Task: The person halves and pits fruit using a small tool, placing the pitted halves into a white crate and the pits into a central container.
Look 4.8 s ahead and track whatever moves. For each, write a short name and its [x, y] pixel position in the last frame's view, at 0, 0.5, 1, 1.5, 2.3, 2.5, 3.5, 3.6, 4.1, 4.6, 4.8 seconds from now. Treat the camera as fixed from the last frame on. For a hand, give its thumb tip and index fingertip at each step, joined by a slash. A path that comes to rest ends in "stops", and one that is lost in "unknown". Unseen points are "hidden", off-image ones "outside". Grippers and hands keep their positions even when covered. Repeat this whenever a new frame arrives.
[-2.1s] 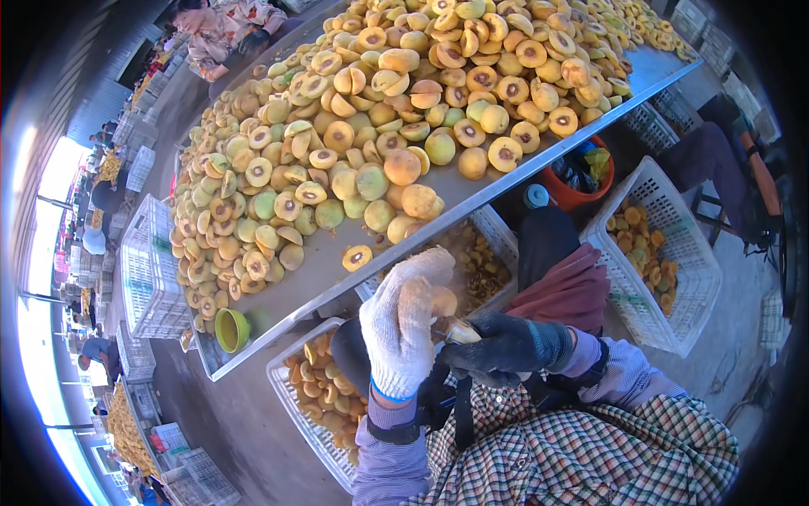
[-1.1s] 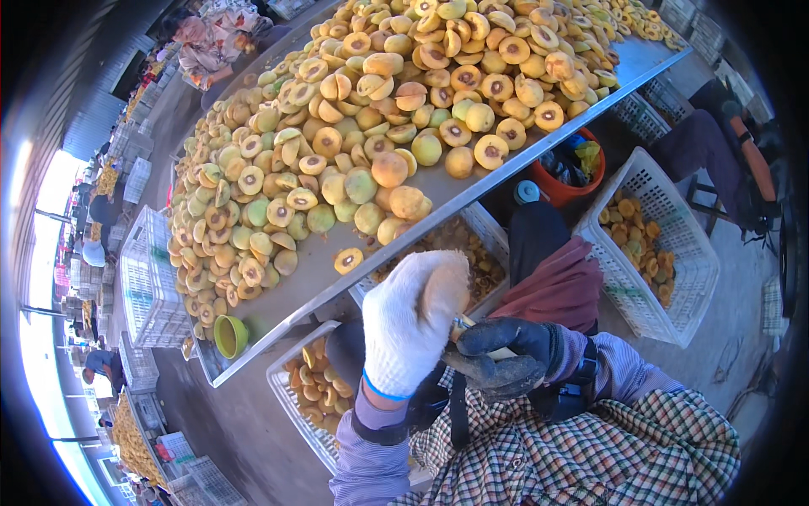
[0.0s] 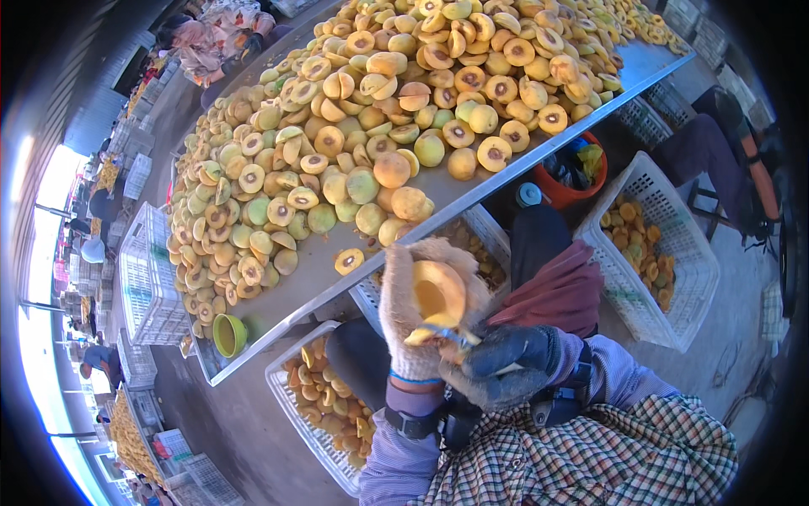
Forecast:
small pitting knife: [460, 338] [442, 309] [468, 290] [466, 283] [464, 273] [463, 271] [414, 348] [420, 356] [420, 354] stops
large greenish-yellow peach half: [363, 186] [363, 186] [363, 186] [363, 186] [452, 263] [417, 256] [379, 328] [382, 339] [395, 336] [385, 337] [387, 333]
left hand: [380, 258]/[433, 252] [363, 255]/[358, 246] [389, 227]/[388, 220] [354, 258]/[339, 246] [443, 287]/[424, 258] [391, 275]/[383, 251] [305, 341]/[348, 306] [311, 347]/[357, 308] [338, 338]/[362, 299] [368, 346]/[371, 306] [342, 344]/[360, 307]
right hand: [454, 351]/[451, 371] [437, 330]/[445, 351] [465, 312]/[470, 331] [462, 306]/[464, 317] [480, 296]/[469, 291] [462, 286]/[453, 287] [416, 374]/[403, 354] [421, 385]/[412, 365] [413, 378]/[408, 375] [424, 375]/[420, 365] [425, 376]/[419, 366]

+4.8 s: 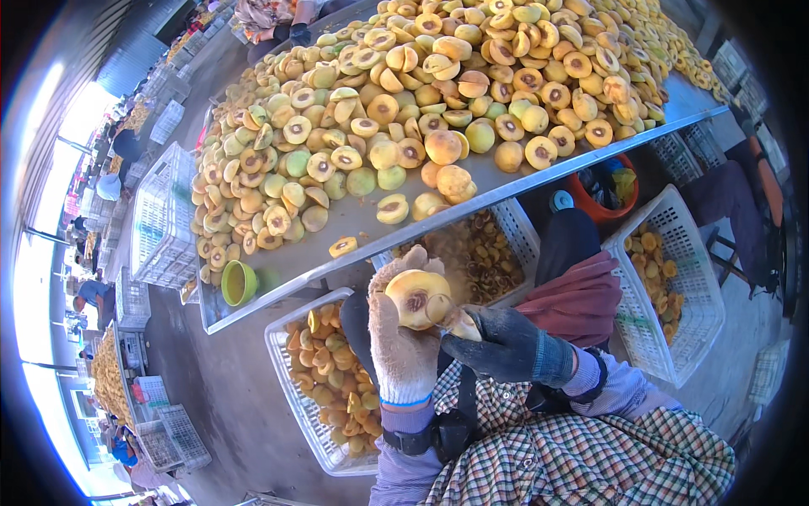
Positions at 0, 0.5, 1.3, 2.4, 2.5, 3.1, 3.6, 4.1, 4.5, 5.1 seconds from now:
small pitting knife: [456, 321] [461, 323] [462, 318] [461, 306] [460, 311] [483, 312] [487, 301] [495, 303] [499, 304] [499, 317]
large greenish-yellow peach half: [418, 299] [432, 304] [429, 299] [433, 289] [436, 290] [452, 292] [465, 274] [483, 257] [479, 271] [460, 273]
left hand: [378, 295]/[399, 264] [401, 312]/[409, 274] [381, 296]/[414, 252] [404, 302]/[416, 251] [419, 305]/[425, 255] [480, 290]/[489, 254] [472, 261]/[489, 245] [501, 258]/[503, 243] [498, 270]/[511, 258] [437, 226]/[487, 229]
right hand: [452, 346]/[446, 337] [447, 345]/[441, 338] [447, 341]/[439, 344] [439, 328]/[435, 337] [438, 329]/[440, 345] [477, 318]/[486, 364] [489, 295]/[496, 343] [500, 297]/[504, 336] [498, 303]/[499, 342] [496, 318]/[498, 361]

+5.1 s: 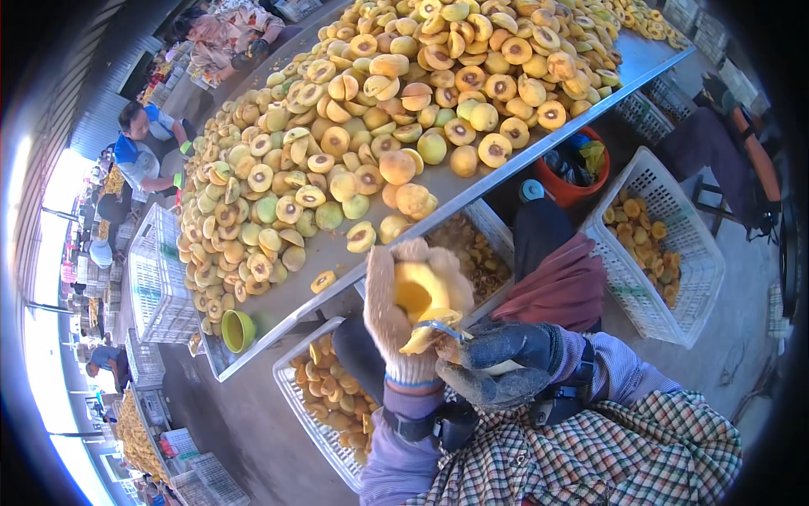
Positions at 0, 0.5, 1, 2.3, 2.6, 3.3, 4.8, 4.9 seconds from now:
small pitting knife: [453, 333] [449, 283] [440, 292] hidden hidden [435, 318] stops
pale yellow peach half: [360, 237] [360, 237] [373, 235] hidden hidden [365, 302] [391, 299] [393, 290]
left hand: [375, 262]/[424, 254] [324, 318]/[313, 315] [378, 230]/[357, 234] [380, 312]/[373, 290] [393, 318]/[382, 295] [358, 302]/[349, 265] [359, 315]/[361, 272] [370, 304]/[372, 268]
right hand: [450, 335]/[458, 375] [454, 299]/[462, 334] [438, 306]/[449, 329] [418, 309]/[417, 292] [414, 281]/[406, 283] [432, 344]/[429, 326] [416, 339]/[413, 334] [416, 342]/[418, 348]

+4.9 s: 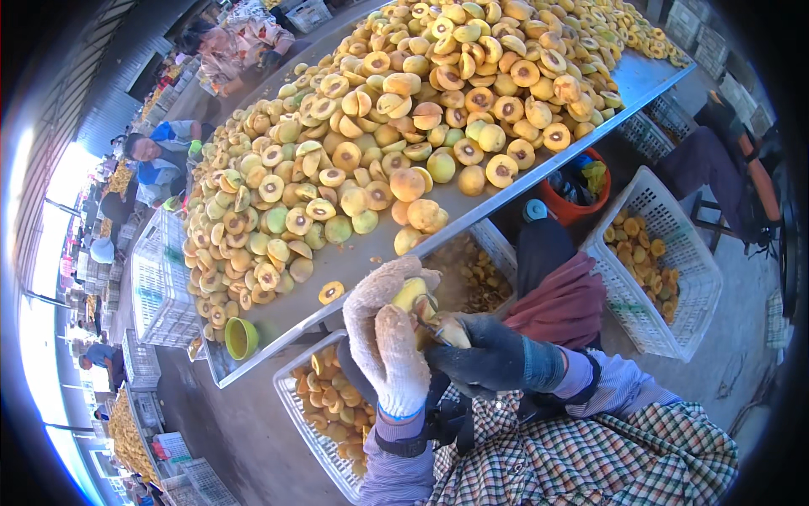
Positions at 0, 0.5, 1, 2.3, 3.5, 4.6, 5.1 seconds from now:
small pitting knife: [446, 330] [460, 322] [464, 341] [446, 298] [432, 315] [449, 341] [467, 332]
small orange-yellow peach half: [331, 292] [331, 292] [331, 292] [331, 292] [359, 294] hidden hidden
left hand: [389, 317]/[389, 282] [439, 292]/[433, 268] [447, 297]/[442, 274] [362, 262]/[399, 257] [360, 279]/[365, 270] [436, 313]/[438, 296] [461, 305]/[456, 283]
right hand: [427, 354]/[429, 360] [447, 346]/[458, 377] [458, 344]/[475, 372] [454, 321]/[462, 353] [427, 341]/[426, 333] [436, 360]/[446, 388] [450, 346]/[467, 375]

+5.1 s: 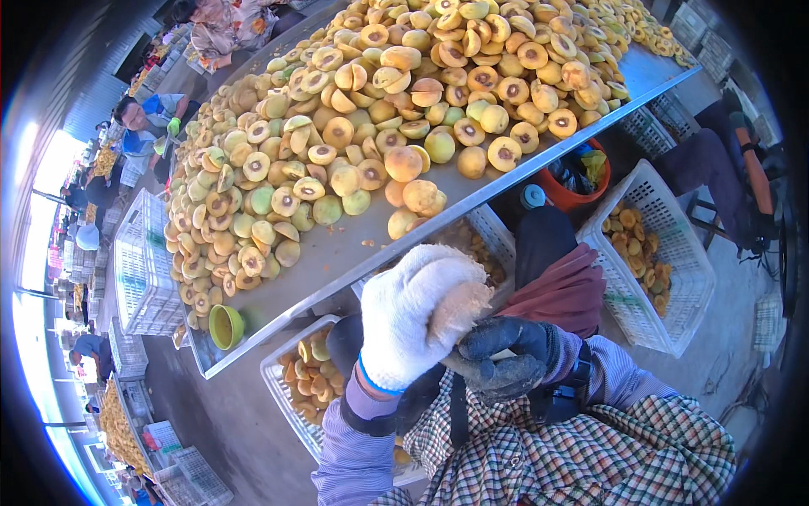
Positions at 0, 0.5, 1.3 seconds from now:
small pitting knife: [478, 329] [465, 328] [442, 315]
left hand: [476, 302]/[469, 276] [375, 257]/[428, 255] [343, 354]/[326, 332]
right hand: [460, 344]/[478, 375] [467, 347]/[471, 372] [437, 341]/[445, 348]

